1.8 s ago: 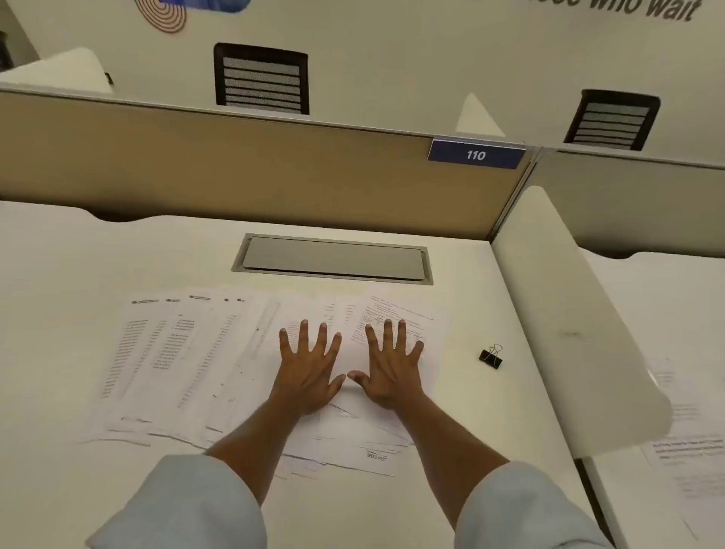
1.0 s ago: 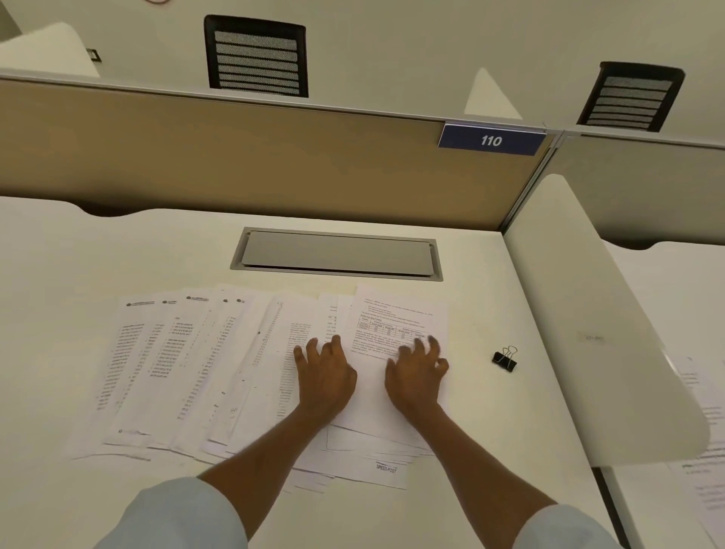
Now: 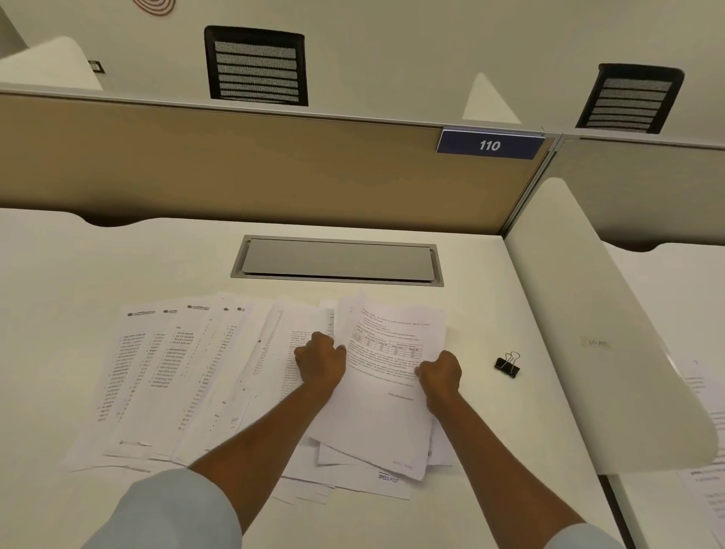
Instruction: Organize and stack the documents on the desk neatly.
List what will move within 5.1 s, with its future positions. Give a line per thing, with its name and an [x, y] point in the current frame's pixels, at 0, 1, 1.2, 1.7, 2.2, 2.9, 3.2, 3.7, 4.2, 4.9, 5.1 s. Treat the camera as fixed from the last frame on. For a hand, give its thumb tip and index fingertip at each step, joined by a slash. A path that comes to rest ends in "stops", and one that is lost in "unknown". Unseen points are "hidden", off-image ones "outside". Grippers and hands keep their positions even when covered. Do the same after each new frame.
stack of white printed documents: [379, 383] [360, 390] [358, 393] [365, 392] [357, 391] [338, 399] [334, 403] [328, 403] [317, 403] [297, 395] [296, 395]
left hand: [341, 345]/[329, 344] [330, 355]/[311, 343] [332, 357]/[309, 342] [343, 360]/[339, 338] [326, 344]/[311, 343] [307, 357]/[289, 338] [299, 355]/[287, 344] [304, 353]/[289, 335] [285, 361]/[279, 346] [273, 352]/[245, 338] [282, 357]/[276, 344]
right hand: [423, 370]/[426, 364] [398, 373]/[414, 366] [397, 383]/[414, 374] [404, 371]/[409, 371] [394, 374]/[394, 356] [384, 373]/[385, 366] [377, 377]/[382, 364] [373, 379]/[375, 367] [362, 377]/[364, 365] [346, 370]/[354, 359] [340, 369]/[354, 359]

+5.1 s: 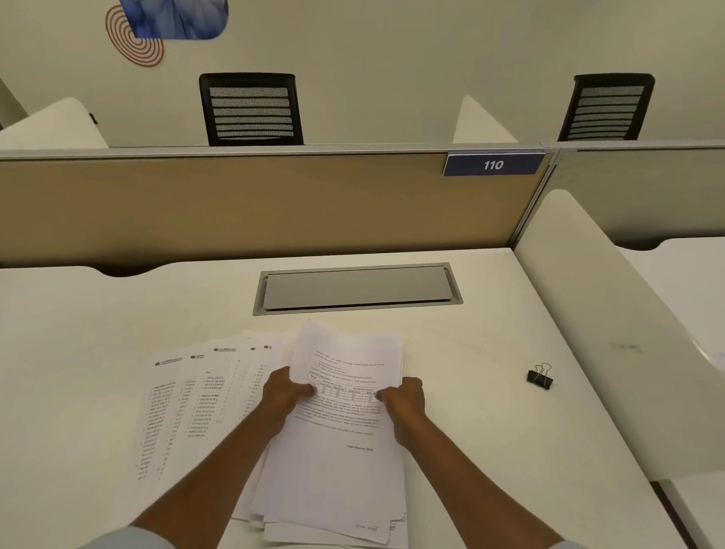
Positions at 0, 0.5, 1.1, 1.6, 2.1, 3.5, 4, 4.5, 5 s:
stack of white printed documents: [338, 430] [345, 422] [353, 421] [372, 352] [376, 372] [374, 364] [374, 355] stops
left hand: [317, 393]/[308, 380] [321, 402]/[317, 377] [331, 407]/[323, 376] [339, 342]/[329, 320] [338, 343]/[327, 324] [340, 353]/[330, 326] [354, 358]/[340, 331] [344, 361]/[335, 339] [344, 356]/[334, 341]
right hand: [377, 398]/[389, 387] [389, 397]/[390, 386] [383, 402]/[387, 378] [410, 347]/[420, 338] [424, 375]/[426, 358] [461, 304]/[432, 316] [407, 373]/[408, 356] [404, 377]/[408, 363] [402, 377]/[406, 365]

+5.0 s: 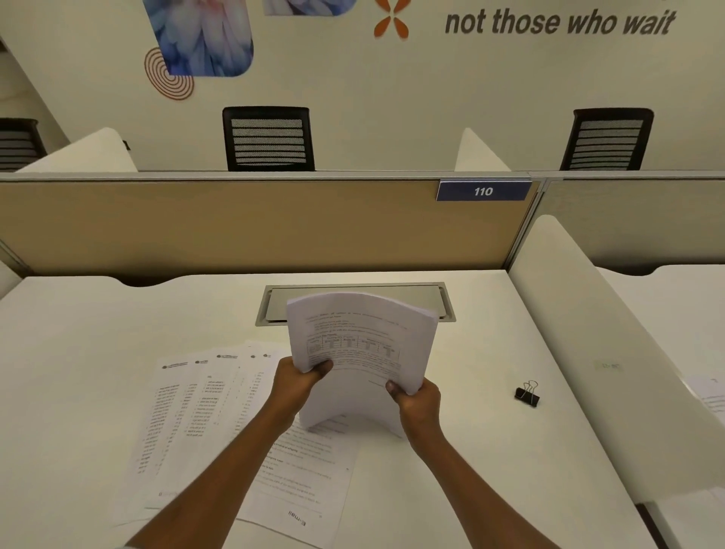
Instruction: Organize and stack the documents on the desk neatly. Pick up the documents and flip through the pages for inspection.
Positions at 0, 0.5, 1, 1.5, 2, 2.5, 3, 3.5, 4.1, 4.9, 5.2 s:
stack of white printed documents: [359, 361] [344, 404] [334, 429] [323, 438] [309, 433] [299, 433] [303, 431] [303, 420] [297, 428] [277, 432] [272, 433]
left hand: [332, 362]/[324, 348] [323, 385]/[311, 377] [288, 398]/[279, 414] [282, 405]/[279, 402] [275, 399]/[271, 396] [275, 398]/[267, 395] [282, 419]/[285, 395] [273, 413]/[283, 393] [271, 393]/[266, 387] [249, 407]/[239, 386] [240, 407]/[235, 393]
right hand: [387, 385]/[391, 373] [379, 412]/[381, 398] [365, 439]/[366, 425] [355, 443]/[362, 436] [343, 444]/[337, 437] [339, 440]/[341, 436] [332, 430]/[349, 405] [337, 416]/[352, 399] [333, 418]/[335, 405] [317, 417]/[321, 389] [314, 418]/[313, 408]

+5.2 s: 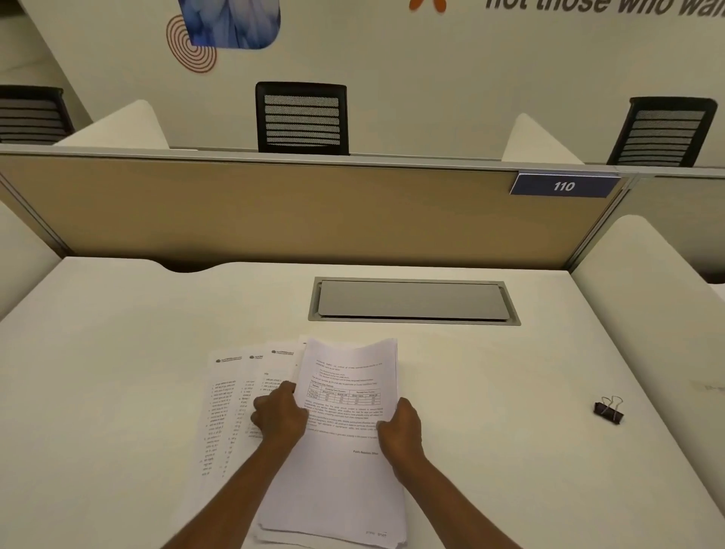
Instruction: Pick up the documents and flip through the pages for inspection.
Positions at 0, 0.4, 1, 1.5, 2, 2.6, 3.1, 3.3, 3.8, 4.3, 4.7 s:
stack of white printed documents: [340, 439] [333, 440] [330, 438] [334, 434] [337, 425] [354, 457] [422, 381] [427, 403] [433, 409] stops
left hand: [303, 409]/[296, 393] [300, 411]/[290, 392] [310, 410]/[294, 399] [321, 413]/[316, 386] [315, 425]/[311, 389] [318, 403]/[315, 383] [396, 392]/[379, 366] [410, 403]/[387, 373] [374, 321]/[364, 341] [381, 305]/[350, 327] [353, 311]/[353, 334]
right hand: [386, 426]/[383, 415] [375, 425]/[377, 412] [372, 423]/[376, 407] [364, 421]/[365, 407] [375, 416]/[375, 401] [409, 434]/[407, 432] [461, 395]/[471, 391] [466, 416]/[469, 402] [466, 415]/[468, 400] stops

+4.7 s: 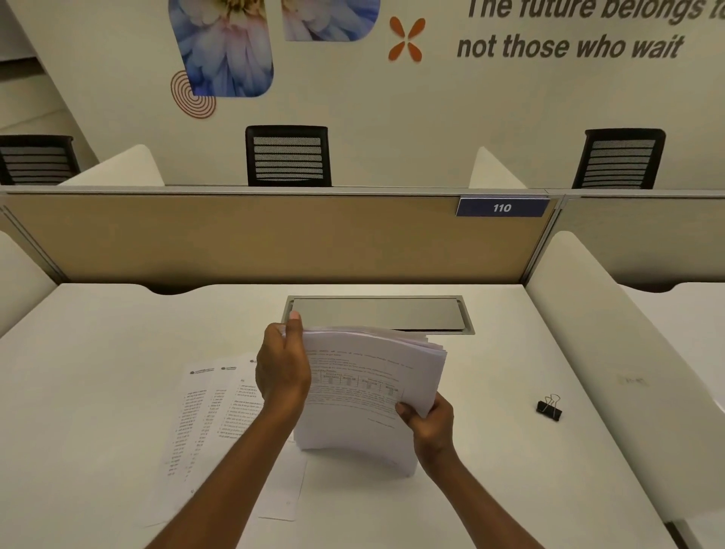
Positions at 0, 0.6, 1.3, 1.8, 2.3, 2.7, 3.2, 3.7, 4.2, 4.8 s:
stack of white printed documents: [360, 397] [361, 396] [361, 406] [362, 405] [362, 404] [364, 399] [348, 421] [317, 440] [322, 435] [311, 436]
left hand: [287, 310]/[293, 332] [339, 368]/[331, 344] [335, 390]/[324, 365] [339, 394]/[319, 362] [333, 392]/[325, 376] [336, 386]/[328, 380] [322, 378]/[302, 383] [269, 396]/[277, 402] [280, 398]/[275, 404] [231, 416]/[217, 415]
right hand: [397, 405]/[399, 389] [395, 403]/[397, 384] [398, 410]/[400, 390] [395, 411]/[398, 392] [397, 413]/[400, 395] [393, 411]/[396, 393] [381, 414]/[380, 396] [352, 431]/[348, 414] [348, 430]/[347, 415] [339, 427]/[340, 412]

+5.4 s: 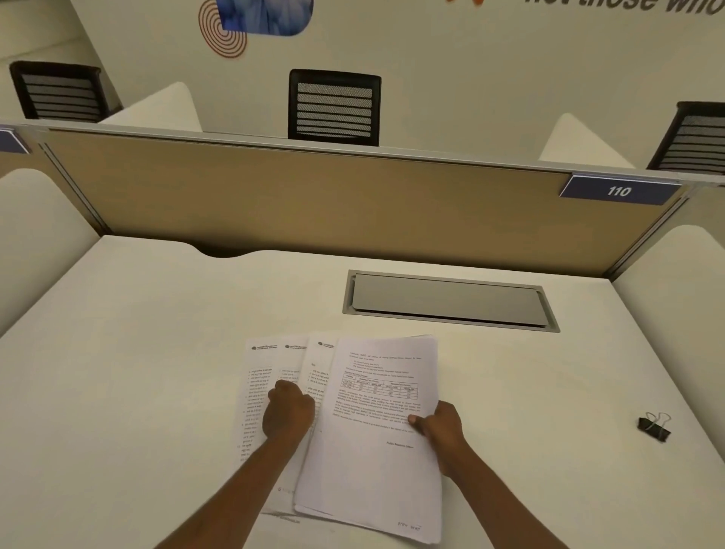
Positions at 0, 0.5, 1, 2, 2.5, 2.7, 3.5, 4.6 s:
stack of white printed documents: [374, 435] [365, 434] [359, 431] [362, 427] [364, 428] [361, 428] [352, 433] [351, 427]
left hand: [300, 399]/[289, 397] [302, 396]/[283, 393] [323, 398]/[311, 392] [333, 404]/[331, 384] [281, 394]/[252, 402] [286, 398]/[256, 402] [327, 414]/[314, 401] [278, 394]/[269, 400]
right hand: [411, 423]/[411, 405] [401, 420]/[405, 415] [396, 419]/[399, 410] [401, 415]/[400, 393] [405, 416]/[405, 391] [401, 416]/[402, 391] [392, 424]/[392, 395] [390, 416]/[388, 389]

